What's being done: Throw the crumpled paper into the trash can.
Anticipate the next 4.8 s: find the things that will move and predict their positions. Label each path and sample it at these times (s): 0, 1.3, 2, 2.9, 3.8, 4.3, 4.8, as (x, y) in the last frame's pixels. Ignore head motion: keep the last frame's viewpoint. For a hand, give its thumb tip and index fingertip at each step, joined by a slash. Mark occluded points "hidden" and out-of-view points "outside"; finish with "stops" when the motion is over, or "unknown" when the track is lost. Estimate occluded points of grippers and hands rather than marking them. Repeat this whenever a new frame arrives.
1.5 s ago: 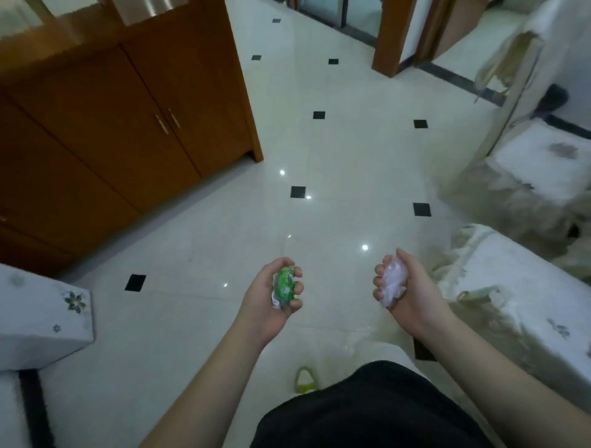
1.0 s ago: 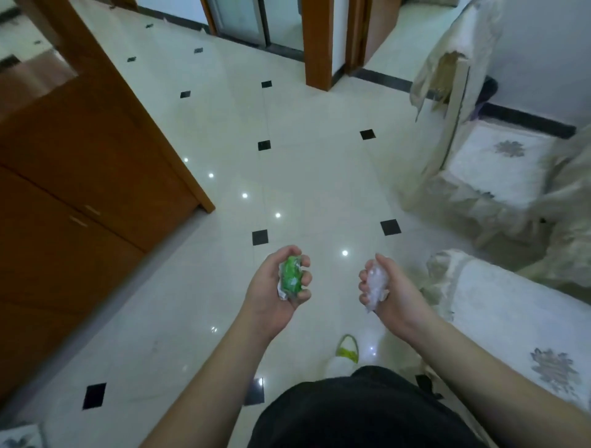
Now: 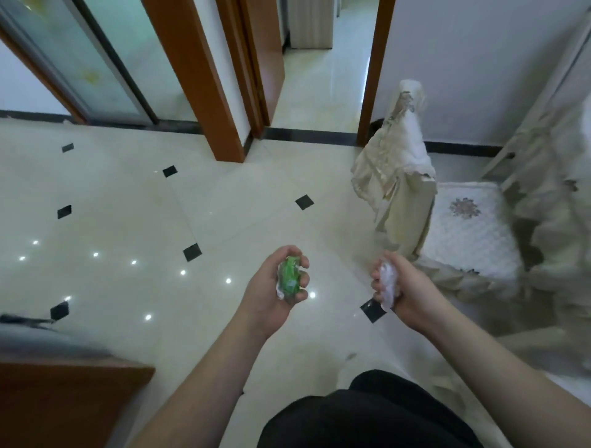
green crumpled paper: (288, 277) (285, 65) (331, 14) (383, 3) (404, 55) (395, 97) (394, 103)
white crumpled paper: (388, 283) (346, 105) (382, 59) (412, 51) (414, 89) (398, 128) (396, 133)
left hand: (295, 253)/(299, 256) (294, 58)/(294, 59) (338, 10)/(340, 9) (392, 0)/outside (407, 54)/(410, 53) (397, 99)/(399, 98) (384, 116)/(390, 116)
right hand: (380, 254)/(378, 264) (340, 67)/(337, 68) (381, 21)/(376, 20) (419, 11)/(413, 12) (427, 59)/(422, 58) (401, 108)/(405, 109) (389, 127)/(396, 121)

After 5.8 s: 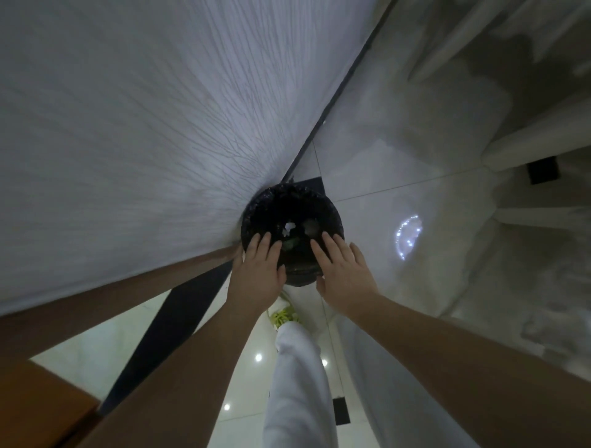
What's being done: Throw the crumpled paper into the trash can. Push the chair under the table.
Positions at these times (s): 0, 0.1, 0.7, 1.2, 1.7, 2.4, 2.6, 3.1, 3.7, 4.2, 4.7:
left hand: (279, 266)/(275, 245) (280, 271)/(276, 248) (289, 391)/(278, 300) unknown
right hand: (320, 277)/(317, 242) (323, 281)/(321, 243) (387, 409)/(406, 302) unknown

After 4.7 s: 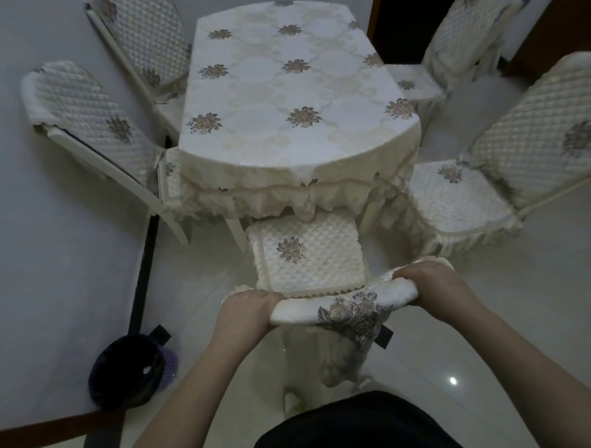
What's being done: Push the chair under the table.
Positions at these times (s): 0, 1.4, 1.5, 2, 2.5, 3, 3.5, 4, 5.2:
dining chair with quilted cream cover: (328, 296) (319, 241) (320, 240) (326, 248) (319, 246) (317, 250) (315, 247) (322, 252) (331, 250)
left hand: (277, 329)/(272, 318) (276, 232)/(274, 216) (277, 232)/(275, 216) (278, 231)/(280, 219) (273, 231)/(272, 223) (272, 243)/(272, 232) (271, 239)/(269, 236) (279, 250)/(277, 244) (288, 264)/(287, 251)
right hand: (401, 303)/(398, 290) (377, 218)/(374, 204) (378, 218)/(375, 204) (377, 228)/(378, 212) (371, 224)/(372, 208) (371, 230)/(370, 215) (377, 228)/(369, 220) (380, 233)/(378, 224) (389, 230)/(383, 214)

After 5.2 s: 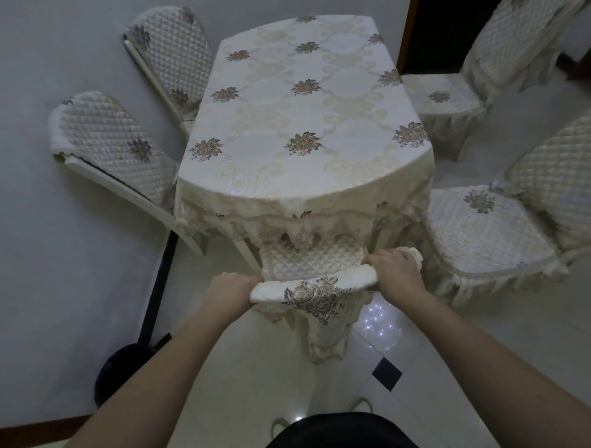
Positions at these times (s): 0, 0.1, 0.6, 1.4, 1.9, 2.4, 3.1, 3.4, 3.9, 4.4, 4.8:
dining chair with quilted cream cover: (314, 291) (315, 291) (313, 290) (310, 289) (313, 287) (313, 288) (316, 287) (319, 291) (382, 262) stops
left hand: (250, 313)/(250, 299) (251, 315)/(250, 300) (247, 308)/(246, 300) (248, 294)/(245, 288) (244, 292)/(250, 284) (241, 294)/(247, 284) (270, 319)/(275, 275) (313, 320)/(315, 282) (475, 370)/(480, 326) outside outside
right hand: (364, 286)/(360, 265) (366, 284)/(362, 265) (365, 285)/(361, 263) (357, 288)/(357, 268) (363, 290)/(357, 274) (359, 290)/(356, 276) (366, 303)/(375, 269) (394, 331)/(413, 292) outside outside outside

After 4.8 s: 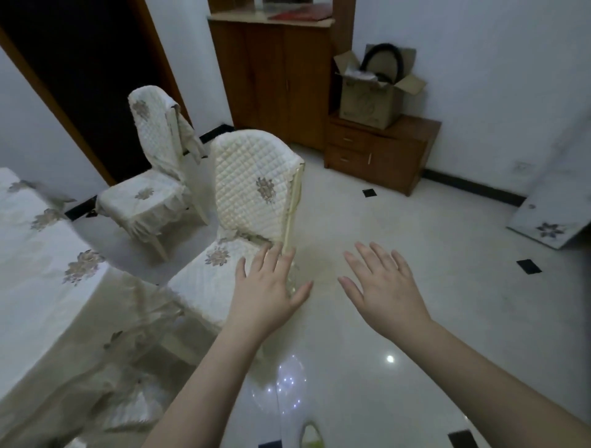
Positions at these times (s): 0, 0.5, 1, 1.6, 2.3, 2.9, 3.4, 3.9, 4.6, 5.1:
dining chair with quilted cream cover: (248, 222) (248, 222) (248, 222) (248, 222) (248, 222) (248, 222) (251, 226) (256, 239) (255, 238) (255, 232)
left hand: (311, 281)/(293, 247) (356, 141)/(344, 122) (367, 88)/(353, 78) (301, 95)/(288, 96) (282, 97)/(266, 102) (261, 120)/(247, 128) (268, 129)/(259, 142) (290, 158)/(280, 163) (294, 164)/(286, 161) (291, 161)/(286, 157)
right hand: (344, 276)/(349, 260) (388, 146)/(390, 141) (407, 86)/(402, 87) (333, 80)/(330, 80) (296, 86)/(288, 88) (249, 110)/(235, 108) (239, 132)/(226, 134) (240, 145)/(236, 148) (243, 146)/(238, 148) (245, 142)/(241, 143)

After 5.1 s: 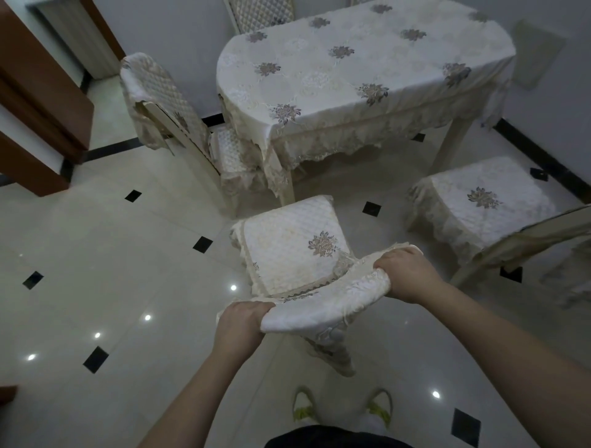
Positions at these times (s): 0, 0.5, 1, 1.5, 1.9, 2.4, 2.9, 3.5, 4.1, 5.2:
dining chair with quilted cream cover: (312, 288) (349, 283) (364, 255) (370, 234) (370, 218) (388, 207) (398, 203) (369, 192) (349, 189) (352, 193)
left hand: (265, 332)/(273, 324) (299, 306)/(304, 302) (339, 256)/(341, 254) (355, 223)/(356, 213) (360, 195)/(362, 190) (394, 200)/(395, 186) (415, 189)/(417, 177) (374, 164)/(372, 159) (337, 151)/(339, 148) (340, 160)/(339, 157)
right hand: (379, 286)/(382, 279) (430, 279)/(435, 274) (458, 241)/(451, 238) (460, 199)/(449, 194) (452, 176)/(443, 171) (473, 150)/(464, 144) (495, 144)/(485, 138) (449, 125)/(437, 125) (412, 124)/(403, 125) (416, 128)/(406, 128)

